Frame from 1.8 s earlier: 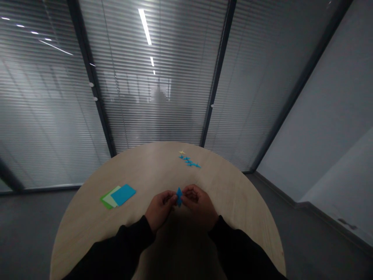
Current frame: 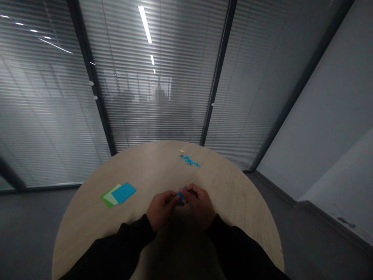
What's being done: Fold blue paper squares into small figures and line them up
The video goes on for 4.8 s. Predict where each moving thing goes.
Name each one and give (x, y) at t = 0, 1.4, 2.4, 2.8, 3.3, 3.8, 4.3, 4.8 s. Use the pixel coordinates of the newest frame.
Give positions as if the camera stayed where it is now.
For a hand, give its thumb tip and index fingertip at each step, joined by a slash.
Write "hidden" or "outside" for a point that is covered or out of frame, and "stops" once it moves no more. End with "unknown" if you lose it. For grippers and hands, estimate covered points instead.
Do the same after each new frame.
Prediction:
left hand: (180, 196)/(182, 202) (179, 199)/(180, 191) (177, 198)/(179, 197) (179, 198)/(179, 199) (178, 197)/(178, 193) (179, 196)/(179, 190) (180, 196)/(179, 188) (179, 195)/(179, 194)
right hand: (181, 191)/(182, 194) (182, 197)/(183, 193) (183, 200)/(182, 197) (183, 198)/(183, 198) (181, 197)/(186, 193) stops

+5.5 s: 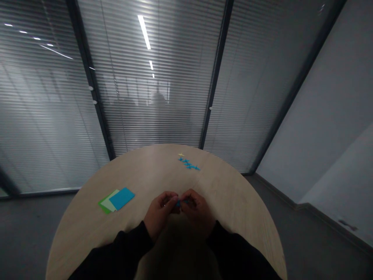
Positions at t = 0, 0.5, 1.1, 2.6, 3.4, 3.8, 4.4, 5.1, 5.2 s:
right hand: (181, 203)/(182, 201) (181, 202)/(180, 199) (180, 199)/(180, 198) (179, 206)/(182, 207) (178, 208)/(181, 210) (178, 204)/(182, 207) (177, 202)/(180, 202) stops

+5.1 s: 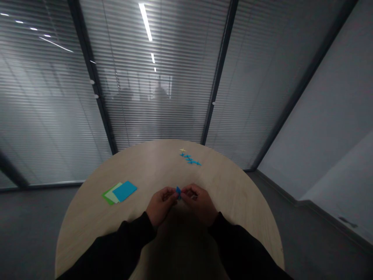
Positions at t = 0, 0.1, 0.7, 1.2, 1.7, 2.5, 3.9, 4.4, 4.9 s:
left hand: (181, 194)/(178, 194) (180, 194)/(178, 192) (180, 194)/(178, 193) (178, 192)/(176, 193) (180, 194)/(179, 196) (177, 194)/(177, 197) (177, 192)/(176, 195) (178, 196)/(178, 198) (179, 199)/(178, 202)

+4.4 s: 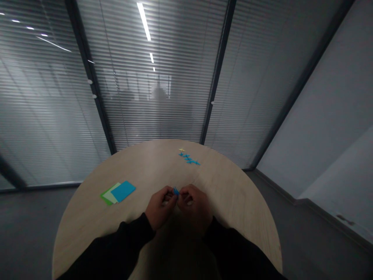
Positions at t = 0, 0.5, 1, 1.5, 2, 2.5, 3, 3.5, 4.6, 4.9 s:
left hand: (176, 195)/(177, 198) (177, 199)/(177, 201) (179, 196)/(174, 199) (174, 193)/(172, 195) (177, 193)/(172, 195) (175, 193)/(169, 198) (175, 192)/(171, 196) (176, 193)/(172, 197) (178, 203)/(173, 204) (179, 203)/(174, 201)
right hand: (179, 197)/(179, 197) (179, 198)/(180, 198) (177, 196)/(179, 197) (175, 205)/(174, 196) (175, 204)/(175, 200) (173, 207)/(173, 205) (176, 202)/(175, 200) (176, 198)/(175, 197) (175, 198)/(176, 192) (174, 198)/(173, 195)

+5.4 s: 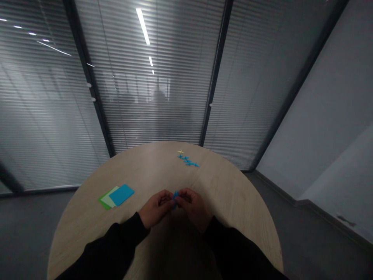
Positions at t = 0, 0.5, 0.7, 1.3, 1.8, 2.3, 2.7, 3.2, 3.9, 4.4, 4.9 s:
left hand: (177, 200)/(174, 202) (174, 193)/(171, 200) (175, 195)/(172, 200) (175, 197)/(172, 201) (175, 196)/(174, 199) (174, 195)/(173, 196) (171, 198)/(173, 198) (172, 198)/(174, 197) (175, 197)/(175, 199) (176, 200)/(175, 200) (175, 196)/(176, 194)

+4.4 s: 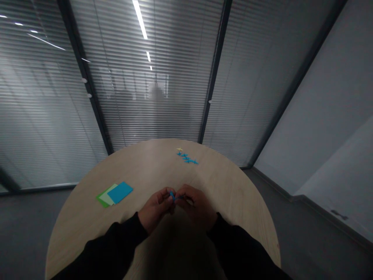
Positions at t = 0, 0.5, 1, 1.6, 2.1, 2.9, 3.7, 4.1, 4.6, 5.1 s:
folded blue paper piece: (173, 196) (177, 189) (175, 190) (175, 189) (177, 191) (174, 194) (174, 190) (177, 190) (176, 190) (180, 191)
left hand: (175, 197)/(174, 197) (175, 193)/(176, 191) (172, 191)/(173, 190) (173, 190)/(173, 190) (175, 192)/(173, 195) (172, 191)/(172, 198) (174, 188)/(173, 195) (176, 190)/(177, 197) (177, 193)/(177, 200) (179, 195)/(178, 201)
right hand: (175, 199)/(175, 202) (177, 194)/(175, 195) (175, 198)/(172, 192) (177, 194)/(180, 185) (176, 193)/(175, 192) (173, 197)/(173, 199) (174, 194)/(174, 196) (179, 191)/(179, 192) (179, 192)/(178, 194) (182, 195)/(180, 187)

